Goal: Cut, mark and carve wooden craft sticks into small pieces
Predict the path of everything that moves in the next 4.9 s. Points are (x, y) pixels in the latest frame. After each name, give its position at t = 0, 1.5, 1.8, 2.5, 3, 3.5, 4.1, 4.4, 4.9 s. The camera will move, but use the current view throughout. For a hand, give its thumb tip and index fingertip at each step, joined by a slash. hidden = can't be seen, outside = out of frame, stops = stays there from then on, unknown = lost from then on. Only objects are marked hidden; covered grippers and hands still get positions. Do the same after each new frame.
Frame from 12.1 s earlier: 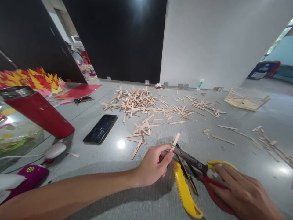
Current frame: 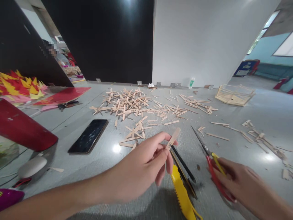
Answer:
wooden craft stick: (170, 144) (186, 175) (187, 174) (193, 189) (195, 188) (196, 189) (194, 191) (194, 190) (190, 179)
red and yellow scissors: (211, 160) (217, 154) stops
left hand: (170, 150)/(174, 157) (183, 173)/(180, 193) (184, 175)/(178, 193) (191, 186)/(189, 210) (191, 185)/(188, 210) (190, 186)/(186, 207) (191, 186)/(184, 210) (190, 184)/(184, 208) (188, 176)/(185, 194)
right hand: (205, 166)/(219, 179) (197, 185)/(189, 189) (199, 183)/(194, 190) (200, 187)/(189, 187) (200, 192)/(185, 185) (200, 194)/(186, 187) (197, 188)/(188, 197) (202, 192)/(189, 191) (197, 185)/(192, 195)

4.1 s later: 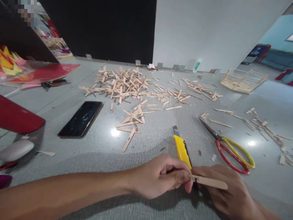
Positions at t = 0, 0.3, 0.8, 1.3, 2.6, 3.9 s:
wooden craft stick: (201, 180) (200, 179) (196, 167) (202, 174) (208, 175) (211, 181)
left hand: (198, 175)/(188, 196) (197, 174)/(187, 194) (195, 165)/(189, 181) (202, 176)/(185, 191) (204, 175)/(196, 199) (207, 181)/(193, 204)
right hand: (201, 175)/(191, 183) (205, 178)/(192, 177) (200, 171)/(194, 180) (215, 180)/(199, 188) (210, 181)/(196, 189) (213, 177)/(208, 191)

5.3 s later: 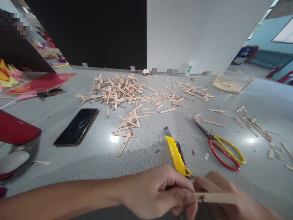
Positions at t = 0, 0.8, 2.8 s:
wooden craft stick: (207, 197) (195, 177) (172, 135)
left hand: (205, 198)/outside (195, 177)/(184, 203) (160, 122)/(154, 140)
right hand: (204, 182)/(203, 205) (205, 180)/(195, 196) (227, 136)/(239, 142)

